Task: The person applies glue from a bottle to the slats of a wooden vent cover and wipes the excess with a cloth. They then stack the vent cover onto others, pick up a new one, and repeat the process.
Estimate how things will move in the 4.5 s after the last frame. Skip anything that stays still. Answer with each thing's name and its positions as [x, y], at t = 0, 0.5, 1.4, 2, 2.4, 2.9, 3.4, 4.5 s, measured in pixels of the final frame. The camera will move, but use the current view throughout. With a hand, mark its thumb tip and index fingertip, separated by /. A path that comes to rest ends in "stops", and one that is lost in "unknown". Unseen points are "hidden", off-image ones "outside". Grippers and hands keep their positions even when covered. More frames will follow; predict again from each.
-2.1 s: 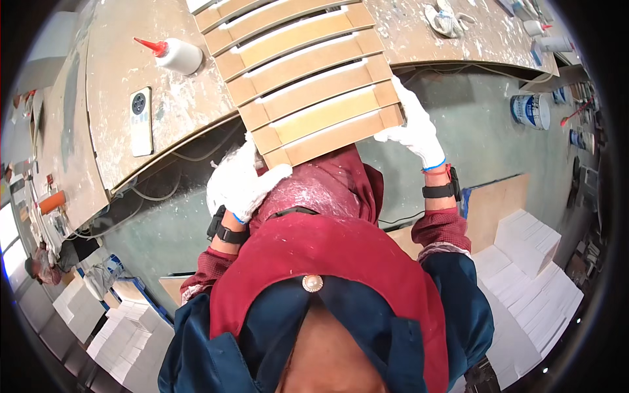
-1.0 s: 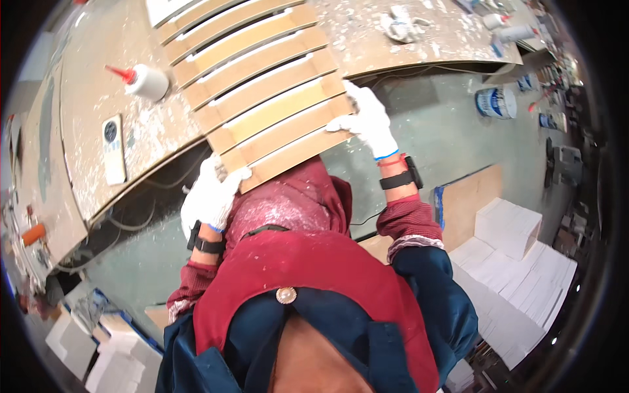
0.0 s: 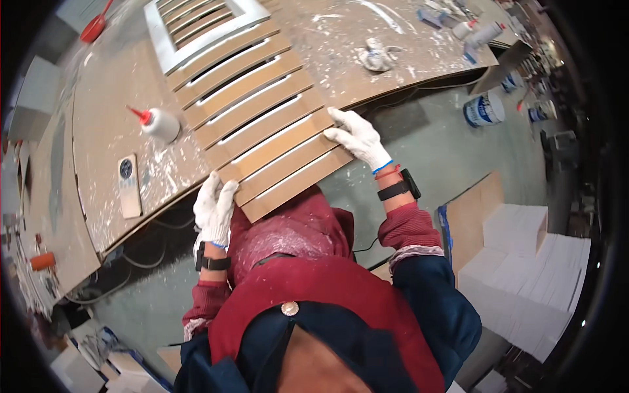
stack of slatted wooden vent covers: [239, 84] [247, 100] [238, 78] [248, 92] [268, 96] stops
white glue bottle with red nozzle: [160, 125] [160, 125] [160, 125] [160, 125] [160, 125] [160, 125] [160, 125] [180, 144]
left hand: [231, 183]/[221, 176] [233, 186]/[218, 176] [234, 182]/[233, 186] [295, 207]/[294, 203] [330, 213]/[329, 222] [347, 217]/[339, 228] [244, 198]/[252, 196] [150, 189]/[136, 180]
right hand: [329, 135]/[332, 113] [325, 128]/[328, 108] [319, 120]/[327, 121] [359, 122]/[360, 120] [383, 125]/[382, 122] [390, 126]/[389, 122] [344, 164]/[342, 136] [163, 168]/[177, 129]

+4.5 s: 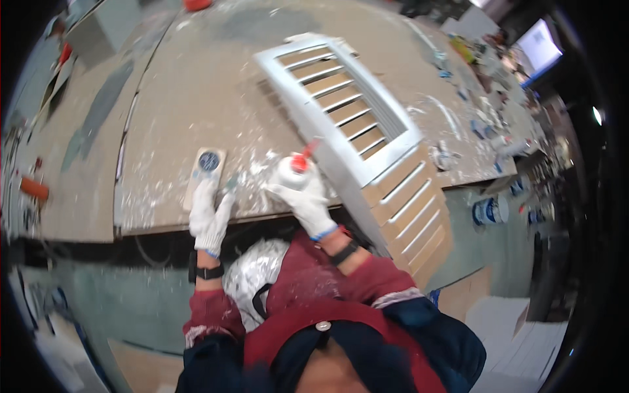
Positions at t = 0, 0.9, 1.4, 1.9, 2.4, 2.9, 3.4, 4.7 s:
white glue bottle with red nozzle: [295, 173] [468, 244] [438, 168] [443, 168] [442, 263] [424, 286] [406, 290] [461, 229]
crumpled white glove rag with blue trim: [445, 156] [445, 156] [445, 156] [445, 156] [384, 209] [377, 192] [405, 228] [426, 250]
left hand: [228, 198]/[214, 181] [312, 195]/[306, 176] [395, 226]/[395, 204] [403, 224]/[402, 203] [424, 233]/[431, 188] [405, 206]/[406, 196] [427, 282]/[443, 242] [457, 218]/[459, 215]
right hand: [271, 187]/[293, 158] [465, 253]/[478, 224] [438, 166]/[441, 154] [442, 166]/[441, 154] [442, 296]/[427, 230] [424, 310]/[419, 250] [396, 309]/[406, 262] [463, 244]/[481, 210]

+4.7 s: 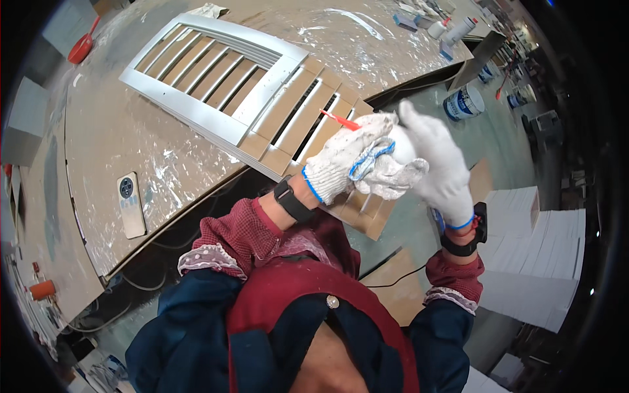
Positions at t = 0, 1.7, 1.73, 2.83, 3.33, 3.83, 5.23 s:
white glue bottle with red nozzle: [388, 140] [338, 37] [338, 38] [342, 41] [354, 48] [355, 54] [378, 77]
crumpled white glove rag with blue trim: [388, 171] [388, 86] [388, 86] [392, 93] [408, 110] [404, 114] [414, 142]
left hand: [376, 129]/[386, 123] [341, 78]/[326, 49] [341, 76]/[326, 48] [338, 73]/[329, 46] [355, 86]/[345, 58] [351, 81]/[344, 61] [371, 92]/[372, 87]
right hand: [400, 160]/[406, 107] [343, 48]/[350, 9] [343, 49]/[350, 10] [345, 56]/[350, 13] [362, 53]/[362, 19] [365, 61]/[364, 27] [381, 86]/[390, 51]

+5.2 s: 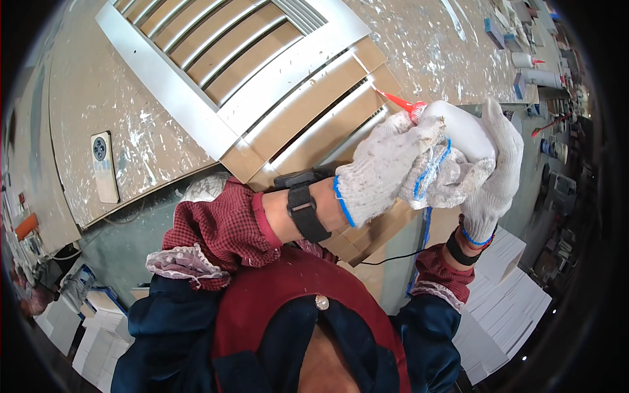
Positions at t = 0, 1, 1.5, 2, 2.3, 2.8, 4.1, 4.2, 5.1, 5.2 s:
white glue bottle with red nozzle: [455, 130] [455, 155] [458, 180] [453, 178] [452, 183] [455, 203] [452, 217] [452, 218] [455, 228] [452, 231]
crumpled white glove rag with blue trim: [442, 175] [439, 197] [441, 218] [435, 216] [433, 221] [434, 237] [434, 248] [434, 248] [435, 256] [432, 259]
left hand: [435, 151]/[438, 128] [439, 177]/[438, 149] [443, 200]/[442, 169] [438, 190]/[436, 165] [437, 192]/[438, 171] [439, 206]/[441, 191] [441, 218]/[444, 212] [440, 218]/[444, 212] [440, 230]/[446, 221] [434, 235]/[441, 225]
right hand: [453, 145]/[492, 107] [451, 173]/[488, 139] [452, 194]/[490, 166] [447, 192]/[483, 165] [448, 199]/[482, 172] [448, 220]/[483, 195] [447, 230]/[477, 212] [447, 230]/[476, 211] [458, 241]/[474, 224] [450, 244]/[472, 227]

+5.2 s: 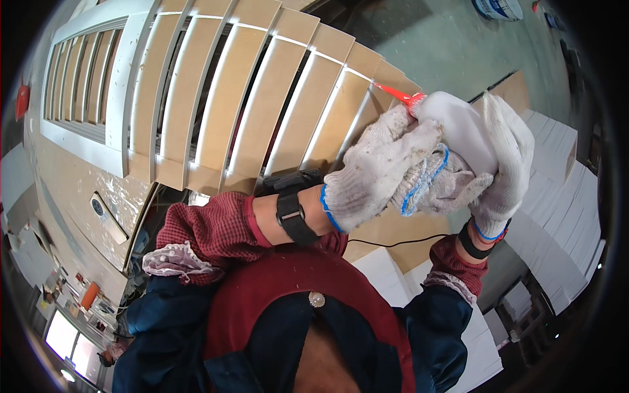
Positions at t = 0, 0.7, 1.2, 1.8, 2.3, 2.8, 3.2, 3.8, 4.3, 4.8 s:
white glue bottle with red nozzle: [455, 126] [447, 124] [441, 139] [445, 138] [433, 148] [472, 170] [339, 169] [267, 234] [169, 179] [127, 165]
crumpled white glove rag with blue trim: [439, 182] [433, 177] [425, 190] [429, 186] [418, 193] [402, 196] [171, 142] [148, 233] [207, 244] [173, 220]
left hand: [424, 143]/[435, 124] [424, 125]/[432, 117] [416, 134]/[423, 126] [426, 139]/[432, 131] [415, 149]/[426, 141] [395, 156]/[403, 134] [101, 170]/[145, 95] [107, 207]/[141, 225] [155, 195]/[180, 147] [124, 164]/[144, 134]
right hand: [463, 148]/[484, 107] [444, 151]/[476, 105] [447, 166]/[471, 120] [444, 163]/[473, 120] [438, 172]/[461, 129] [476, 190]/[511, 165] [377, 175]/[373, 124] [263, 272]/[303, 167] [180, 208]/[142, 130] [148, 193]/[76, 141]

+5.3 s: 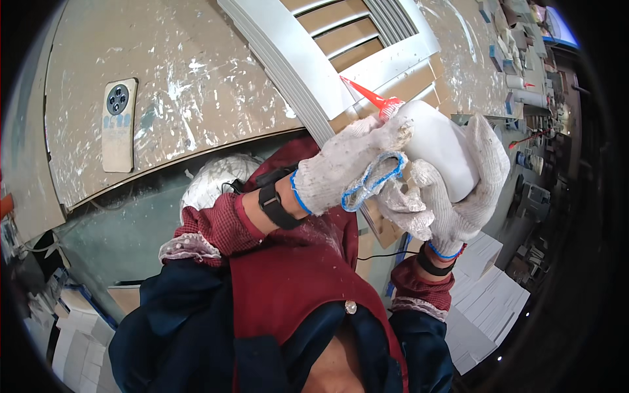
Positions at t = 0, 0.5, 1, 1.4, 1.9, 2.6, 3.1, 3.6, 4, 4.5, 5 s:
white glue bottle with red nozzle: [432, 144] [438, 157] [439, 171] [436, 170] [440, 190] [437, 199] [438, 223] [431, 218] [432, 227] [430, 236] [424, 233]
crumpled white glove rag with blue trim: [390, 193] [395, 201] [398, 214] [397, 213] [401, 231] [398, 236] [398, 254] [395, 251] [392, 255] [390, 262] [385, 258]
left hand: [396, 126]/[411, 125] [398, 135]/[408, 123] [411, 157]/[419, 144] [402, 156]/[415, 142] [417, 180]/[424, 172] [411, 191]/[418, 183] [417, 211]/[424, 204] [416, 209]/[419, 199] [414, 218]/[415, 213] [413, 229]/[413, 226] [399, 233]/[407, 219]
right hand: [415, 170]/[482, 128] [422, 183]/[481, 137] [424, 198]/[476, 153] [427, 195]/[474, 153] [426, 213]/[475, 175] [419, 223]/[468, 185] [423, 242]/[465, 214] [417, 238]/[458, 210] [420, 246]/[460, 219] [418, 254]/[457, 231] [414, 252]/[452, 230]

